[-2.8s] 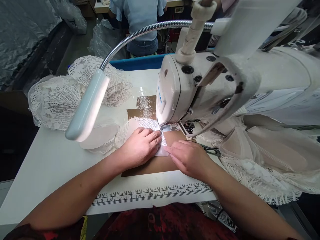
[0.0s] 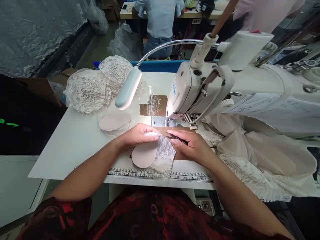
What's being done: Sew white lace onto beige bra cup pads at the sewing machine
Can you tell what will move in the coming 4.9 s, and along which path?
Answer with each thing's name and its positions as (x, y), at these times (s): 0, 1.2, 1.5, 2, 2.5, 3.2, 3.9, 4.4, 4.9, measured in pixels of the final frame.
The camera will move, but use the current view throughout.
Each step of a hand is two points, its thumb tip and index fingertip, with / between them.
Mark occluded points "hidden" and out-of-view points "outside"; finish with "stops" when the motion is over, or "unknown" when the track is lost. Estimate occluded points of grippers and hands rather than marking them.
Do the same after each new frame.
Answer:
beige bra cup with white lace: (153, 154) (155, 158) (157, 158) (159, 159) (164, 161) (163, 163) (157, 164) (174, 165) (174, 165)
beige bra cup with white lace: (114, 122) (114, 122) (114, 122) (114, 122) (114, 122) (114, 122) (137, 122) (144, 142) (147, 151)
black thread snips: (178, 139) (169, 141) (170, 143) (172, 139) (171, 143) (169, 146) (159, 152) (169, 136) (166, 135)
left hand: (160, 139)/(161, 138) (165, 147)/(157, 151) (151, 151)/(159, 145) (151, 140)/(158, 131) (160, 148)/(161, 147) (163, 149)/(162, 149) (143, 120)/(140, 109) (150, 126)/(148, 128) (161, 141)/(158, 134)
right hand: (173, 140)/(166, 132) (165, 142)/(163, 142) (165, 145)/(162, 146) (163, 144)/(165, 142) (164, 145)/(164, 146) (165, 149)/(161, 145) (164, 158)/(154, 156) (162, 140)/(159, 130) (159, 137)/(156, 139)

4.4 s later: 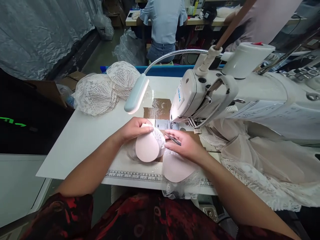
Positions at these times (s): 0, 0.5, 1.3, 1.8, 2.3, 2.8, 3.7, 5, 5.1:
beige bra cup with white lace: (149, 145) (151, 153) (153, 158) (153, 159) (150, 158) (151, 155) (152, 156) (149, 163) (150, 162)
black thread snips: (173, 139) (170, 138) (171, 141) (172, 142) (169, 140) (170, 134) (168, 140) (163, 143) (163, 139)
left hand: (155, 129)/(153, 131) (165, 144)/(162, 137) (164, 142)/(163, 146) (156, 151)/(157, 148) (157, 143)/(155, 142) (162, 142)/(161, 143) (164, 141)/(161, 143) (166, 152)/(153, 150) (166, 151)/(157, 151)
right hand: (166, 143)/(163, 133) (163, 140)/(160, 142) (167, 143)/(163, 141) (166, 142)/(165, 141) (161, 143)/(162, 142) (169, 136)/(164, 132) (164, 142)/(162, 139) (162, 144)/(163, 145) (164, 143)/(164, 141)

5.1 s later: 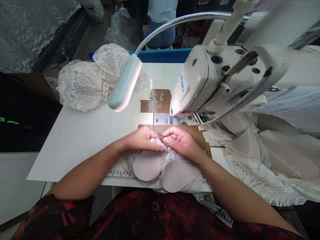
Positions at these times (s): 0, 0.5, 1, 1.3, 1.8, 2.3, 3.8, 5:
beige bra cup with white lace: (179, 177) (179, 177) (179, 177) (179, 177) (179, 177) (179, 177) (146, 159) hidden
beige bra cup with white lace: (147, 164) (157, 160) (156, 137) (162, 137) (161, 134) (159, 130) (120, 150) hidden
black thread snips: (162, 136) (179, 149) (179, 138) (180, 137) (179, 136) (178, 138) (147, 153) (289, 159)
left hand: (165, 150)/(155, 150) (154, 142)/(147, 144) (160, 114)/(161, 112) (169, 136)/(172, 127) (166, 133)/(165, 129) (165, 130)/(169, 127) (121, 141)/(117, 140) unknown
right hand: (163, 141)/(163, 138) (180, 152)/(170, 151) (179, 141)/(172, 136) (178, 139)/(173, 135) (180, 139)/(173, 133) (174, 140)/(171, 133) (149, 152)/(143, 154) (254, 152)/(260, 143)

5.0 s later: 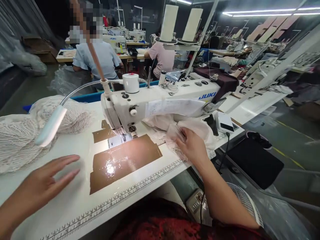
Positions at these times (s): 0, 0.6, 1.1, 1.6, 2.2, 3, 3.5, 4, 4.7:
black thread snips: (182, 134) (177, 144) (178, 138) (174, 127) (99, 184) (144, 156) (162, 146) stops
beige bra cup with lace and mesh: hidden (170, 150) (131, 182) (65, 237) (88, 230) (110, 213) (123, 203) (126, 170) (115, 226)
beige bra cup with lace and mesh: hidden hidden hidden (104, 190) (80, 174) (81, 181) (4, 217) stops
right hand: (174, 138)/(176, 131) (171, 146)/(167, 143) (175, 139)/(173, 148) (171, 129)/(168, 122) (104, 187)/(100, 184) (150, 152)/(148, 144) (131, 203)/(134, 200) (130, 208)/(129, 204) outside/(116, 237)

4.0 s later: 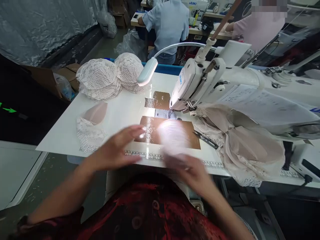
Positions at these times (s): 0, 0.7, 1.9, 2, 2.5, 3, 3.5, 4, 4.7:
beige bra cup with lace and mesh: (173, 139) (160, 164) (163, 134) (165, 130) (154, 141) (155, 138) (158, 142) (161, 136) (160, 113)
left hand: (140, 154)/(146, 131) (156, 171)/(160, 138) (160, 149)/(164, 139) (157, 147)/(160, 146) (149, 154)/(152, 134) (153, 145)/(155, 142) (158, 141)/(157, 147) (164, 133)/(156, 138) (174, 129)/(167, 129)
right hand: (169, 166)/(166, 164) (157, 178)/(155, 177) (168, 138)/(168, 145) (178, 133)/(174, 136) (156, 149)/(157, 150) (157, 140)/(160, 147) (160, 139)/(161, 144) (166, 133)/(166, 137) (178, 125)/(171, 125)

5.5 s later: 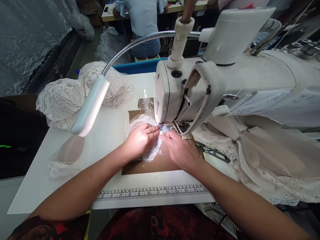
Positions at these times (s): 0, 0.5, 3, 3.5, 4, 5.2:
beige bra cup with lace and mesh: (143, 137) (143, 133) (79, 157) stops
beige bra cup with lace and mesh: (67, 159) (67, 159) (148, 184) (151, 190) (141, 181) (147, 202)
left hand: (158, 137)/(162, 135) (155, 134)/(159, 128) outside/(141, 190) (127, 205)/(135, 188) (113, 175)/(125, 166) (141, 196)/(144, 191)
right hand: (171, 142)/(160, 137) (170, 142)/(160, 137) (152, 186)/(154, 185) (151, 196)/(166, 190) (153, 193)/(153, 195) (147, 185)/(153, 190)

